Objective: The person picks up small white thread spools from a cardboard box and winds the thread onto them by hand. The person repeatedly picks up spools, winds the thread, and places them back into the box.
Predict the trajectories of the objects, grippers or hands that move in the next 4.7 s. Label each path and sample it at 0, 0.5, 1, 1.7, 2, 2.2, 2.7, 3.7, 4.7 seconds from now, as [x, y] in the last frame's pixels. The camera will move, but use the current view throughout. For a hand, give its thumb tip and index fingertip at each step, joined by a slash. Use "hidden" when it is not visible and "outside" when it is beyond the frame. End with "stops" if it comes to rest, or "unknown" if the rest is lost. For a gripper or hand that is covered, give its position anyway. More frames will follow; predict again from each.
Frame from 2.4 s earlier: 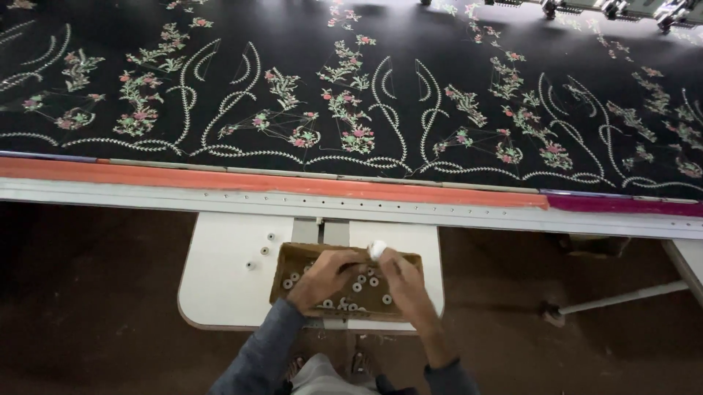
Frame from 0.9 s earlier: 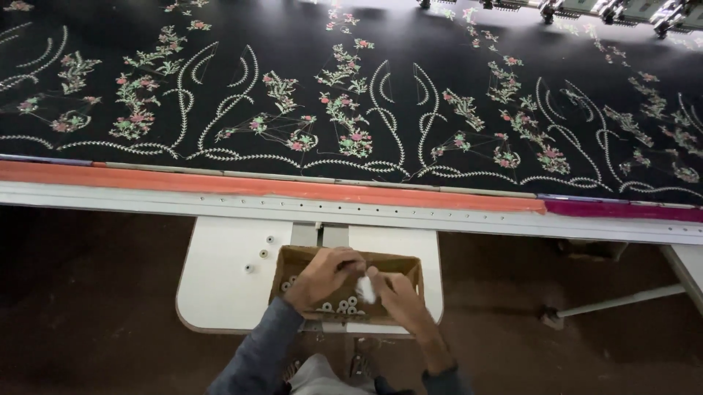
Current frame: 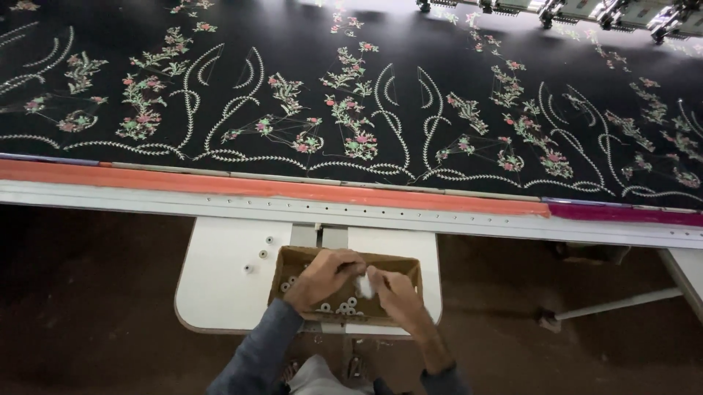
white thread spool: [365, 285] [366, 289] [369, 287] [377, 253] [370, 286] [374, 253] stops
right hand: [370, 269]/[365, 281] [369, 269]/[377, 296] [374, 266]/[377, 288] [390, 258]/[378, 252] [371, 269]/[384, 294] [389, 258]/[378, 257] [387, 258]/[372, 254] stops

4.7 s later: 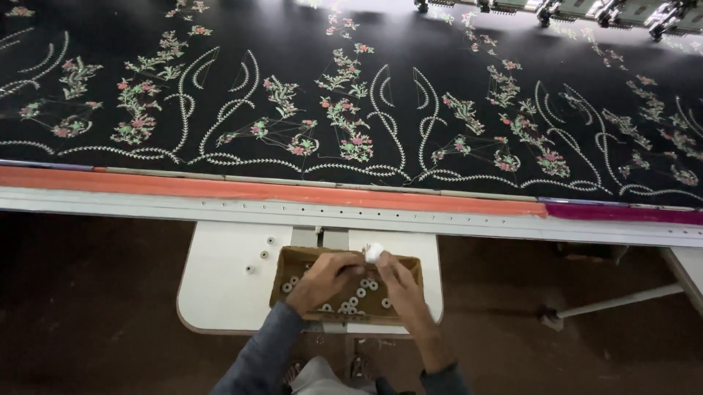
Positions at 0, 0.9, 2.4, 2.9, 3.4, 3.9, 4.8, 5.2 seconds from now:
white thread spool: [373, 252] [374, 251] [367, 260] [365, 277] [373, 254] [367, 263] [371, 266] [372, 256]
right hand: [379, 262]/[373, 253] [387, 259]/[386, 261] [368, 266]/[365, 263] [368, 269]/[369, 276] [380, 262]/[366, 248] [386, 264]/[370, 258] [387, 264]/[368, 260] [370, 269]/[368, 254]

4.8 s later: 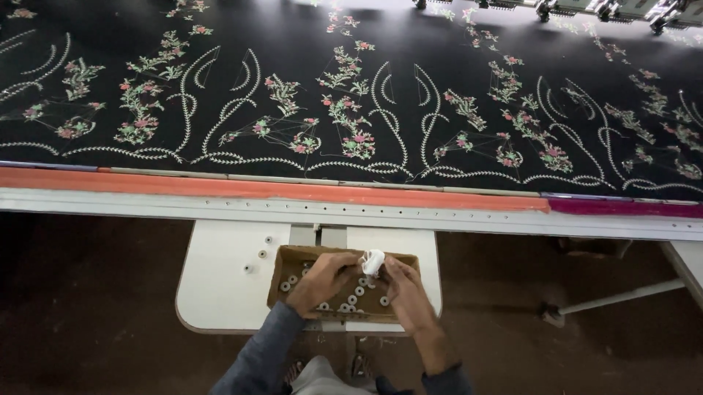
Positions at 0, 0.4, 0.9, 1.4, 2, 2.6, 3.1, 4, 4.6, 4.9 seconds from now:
white thread spool: [373, 262] [374, 253] [371, 272] [368, 281] [372, 259] [371, 253] [367, 270] [372, 255] [376, 251] [365, 283]
right hand: [389, 261]/[370, 257] [372, 265]/[371, 250] [385, 259]/[370, 266] [371, 267]/[368, 277] [378, 261]/[369, 255] [385, 256]/[367, 248] [381, 260]/[377, 271] [374, 265]/[374, 254] [388, 256]/[367, 245] [362, 272]/[364, 281]

